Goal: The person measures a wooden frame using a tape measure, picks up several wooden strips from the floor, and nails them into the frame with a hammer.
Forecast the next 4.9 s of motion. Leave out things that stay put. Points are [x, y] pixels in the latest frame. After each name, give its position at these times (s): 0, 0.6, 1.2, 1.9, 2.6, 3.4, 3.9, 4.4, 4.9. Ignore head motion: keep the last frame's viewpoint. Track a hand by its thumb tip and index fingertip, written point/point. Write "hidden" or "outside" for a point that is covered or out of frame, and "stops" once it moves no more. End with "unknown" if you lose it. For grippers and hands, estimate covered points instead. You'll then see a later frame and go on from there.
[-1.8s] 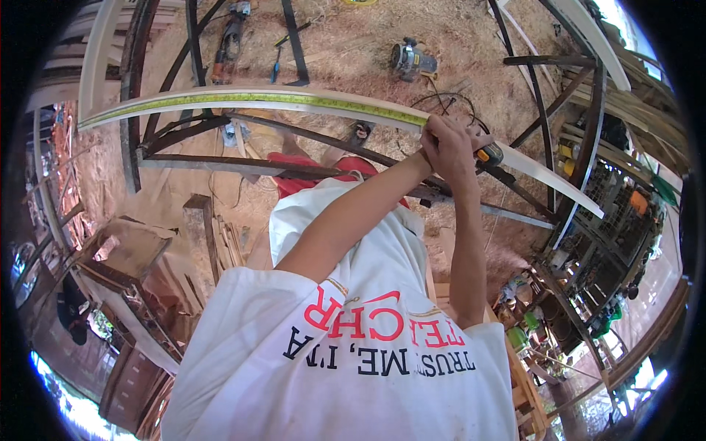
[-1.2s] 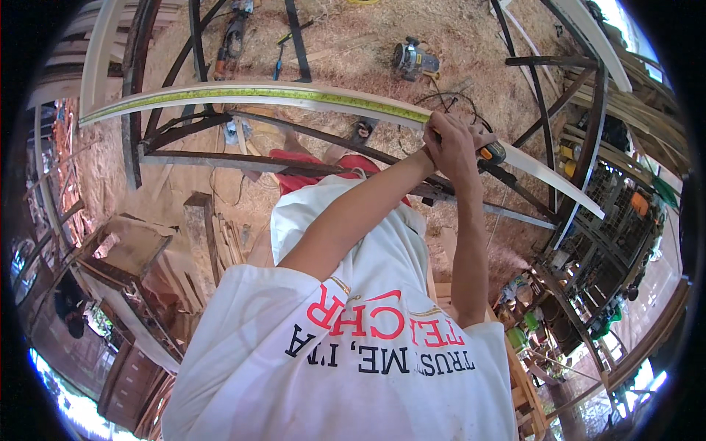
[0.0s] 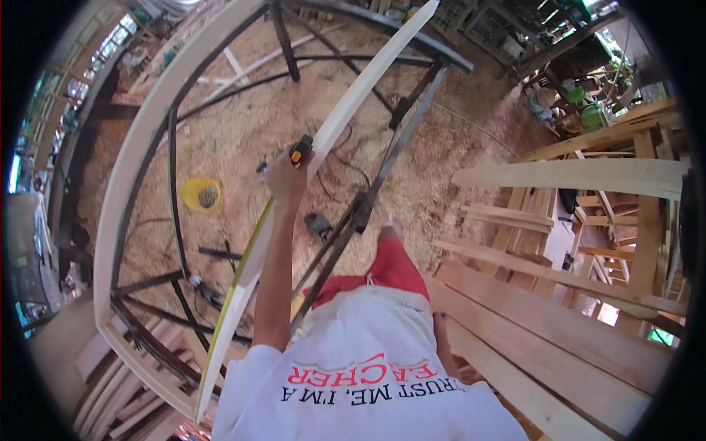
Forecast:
black and yellow tape measure: [300, 152] [356, 61] [406, 13] [435, 1] [435, 3] [435, 2] outside outside outside
yellow pencil: hidden hidden hidden outside [419, 20] [421, 20] [434, 11] [446, 4] outside
left hand: [311, 153]/[294, 142] [368, 65]/[352, 61] [416, 18]/[404, 16] [436, 6]/outside [436, 8]/[427, 1] [437, 9]/[431, 2] outside [439, 3]/outside [453, 0]/outside
right hand: [434, 310]/[433, 315] [505, 193]/[505, 194] [519, 94]/[519, 95] [441, 2]/[437, 0] [419, 23]/[416, 20] [419, 23]/[416, 20] outside [468, 16]/[465, 18] outside

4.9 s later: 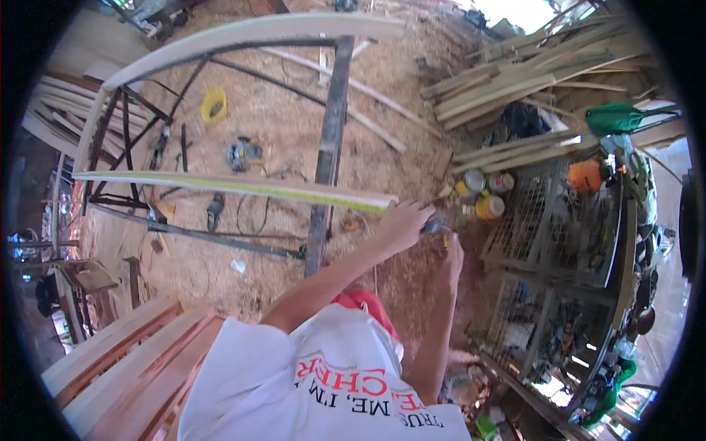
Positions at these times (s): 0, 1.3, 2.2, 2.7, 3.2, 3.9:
black and yellow tape measure: [432, 224] [148, 225] [101, 236] [73, 229] [64, 224] [60, 202]
left hand: [422, 230]/[432, 210] [102, 229]/[98, 225] [110, 261]/[111, 263] [89, 262]/[89, 262] [73, 248]/[73, 246] [57, 232]/[64, 225]
right hand: [449, 234]/[439, 229] [158, 219]/[161, 219] [94, 245]/[99, 238] [72, 233]/[71, 216] [63, 229]/[62, 223] [58, 207]/[63, 201]

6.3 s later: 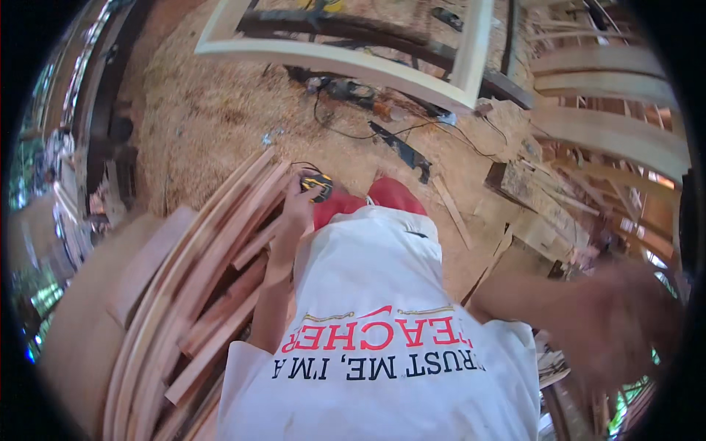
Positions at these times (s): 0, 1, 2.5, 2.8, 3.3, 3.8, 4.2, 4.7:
black and yellow tape measure: [317, 185] [463, 64] hidden hidden [472, 57] hidden hidden hidden
pale cracked wooden strip: [451, 211] [451, 211] [451, 220] [438, 222] [468, 225] [432, 108] [273, 108] [241, 122]
left hand: [319, 189]/[316, 176] [294, 203]/[291, 196] [248, 239]/[244, 241] [276, 219]/[274, 217] [323, 200]/[324, 196] [357, 108]/[365, 93] [232, 114]/[233, 105] [201, 121]/[210, 115]
right hand: [636, 270]/[656, 234] [463, 73]/[478, 61] [439, 191]/[436, 188] [452, 221]/[452, 219] [435, 240]/[442, 231] [396, 234]/[423, 216] [310, 202]/[327, 176] [205, 161]/[216, 161]

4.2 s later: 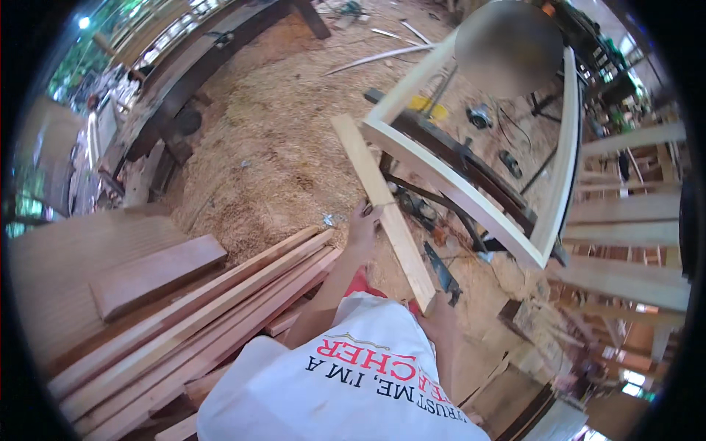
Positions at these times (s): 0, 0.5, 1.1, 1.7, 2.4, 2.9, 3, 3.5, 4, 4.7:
pale cracked wooden strip: [383, 207] [334, 197] [321, 118] [356, 100] [448, 92] [454, 92] stops
very long thin wooden strip: [381, 55] [381, 55] [381, 55] [381, 55] [381, 55] [381, 55] [381, 55] [411, 63] [409, 62] [411, 54]
wooden strip with dark edge: hidden [421, 36] [421, 36] [421, 36] [421, 36] [421, 36] [421, 36] [421, 36] [426, 39] [428, 8]
pale wooden strip with brown patch: hidden hidden [400, 39] [400, 39] [400, 39] [400, 39] [400, 39] [400, 39] [400, 39] [421, 23]
left hand: [381, 207]/[377, 196] [322, 185]/[326, 183] [245, 201]/[248, 206] [250, 133]/[252, 137] [313, 50]/[310, 55] [358, 35]/[356, 39] [373, 28]/[370, 31] [388, 57]/[390, 64] [379, 55]/[382, 59] [421, 26]/[422, 35]
right hand: [417, 312]/[435, 295] [338, 236]/[346, 241] [307, 106]/[307, 113] [342, 64]/[341, 68] [427, 60]/[434, 68] [424, 61]/[427, 69] [430, 59]/[432, 66] [437, 60]/[444, 58] [434, 57]/[437, 53] [426, 13]/[426, 15]

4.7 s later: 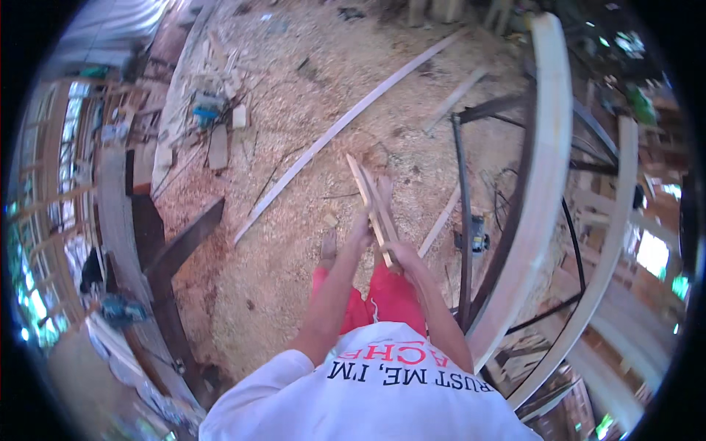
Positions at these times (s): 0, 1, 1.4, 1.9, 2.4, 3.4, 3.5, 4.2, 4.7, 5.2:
wooden strip with dark edge: [378, 209] [407, 341] [389, 328] [437, 267] [428, 226] [428, 226] [428, 226] [428, 226] [428, 226] [424, 230]
pale wooden strip with brown patch: [365, 198] [317, 265] [298, 264] [296, 252] [332, 183] [332, 219] [332, 201] [341, 212] [372, 203] [382, 202]
yellowish wooden strip: [455, 98] [455, 98] [455, 98] [455, 98] [455, 98] [457, 101] [455, 105] [419, 212] [435, 227] [428, 223]
left hand: [369, 203]/[375, 210] [324, 281]/[319, 280] [295, 272]/[306, 279] [302, 259]/[297, 254] [323, 213]/[324, 214] [330, 249]/[330, 249] [334, 235]/[333, 233] [335, 243]/[331, 233] [363, 227]/[357, 207] [380, 204]/[373, 186]
right hand: [382, 247]/[382, 250] [383, 380]/[383, 373] [385, 358]/[383, 362] [416, 302]/[412, 304] [407, 241]/[410, 246] [439, 128]/[434, 129] [440, 137]/[433, 139] [400, 270]/[408, 266] [400, 265]/[412, 269] [398, 247]/[400, 251]

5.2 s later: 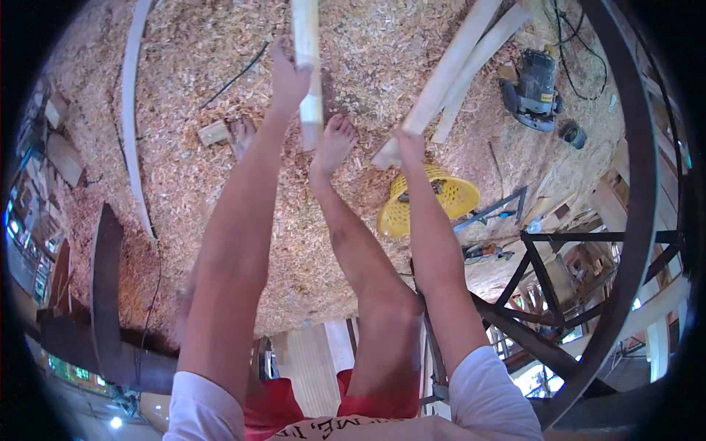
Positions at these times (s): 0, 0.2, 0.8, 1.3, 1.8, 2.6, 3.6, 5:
wooden strip with dark edge: [439, 86] [463, 98] [334, 403] [66, 371] hidden [470, 414] [499, 411] [546, 370]
pale wooden strip with brown patch: [308, 55] [309, 31] [309, 31] [309, 31] [309, 31] [309, 31] hidden hidden
yellowish wooden strip: [447, 72] [468, 80] outside hidden [477, 413] [455, 405] [468, 392] [468, 392]
left hand: [316, 61]/[282, 32] [286, 62]/[251, 52] [350, 343]/[368, 296] unknown
right hand: [394, 128]/[400, 132] [414, 150]/[419, 152] outside outside outside/[398, 438] [455, 415]/[452, 409] [468, 410]/[479, 403] [514, 383]/[527, 373]

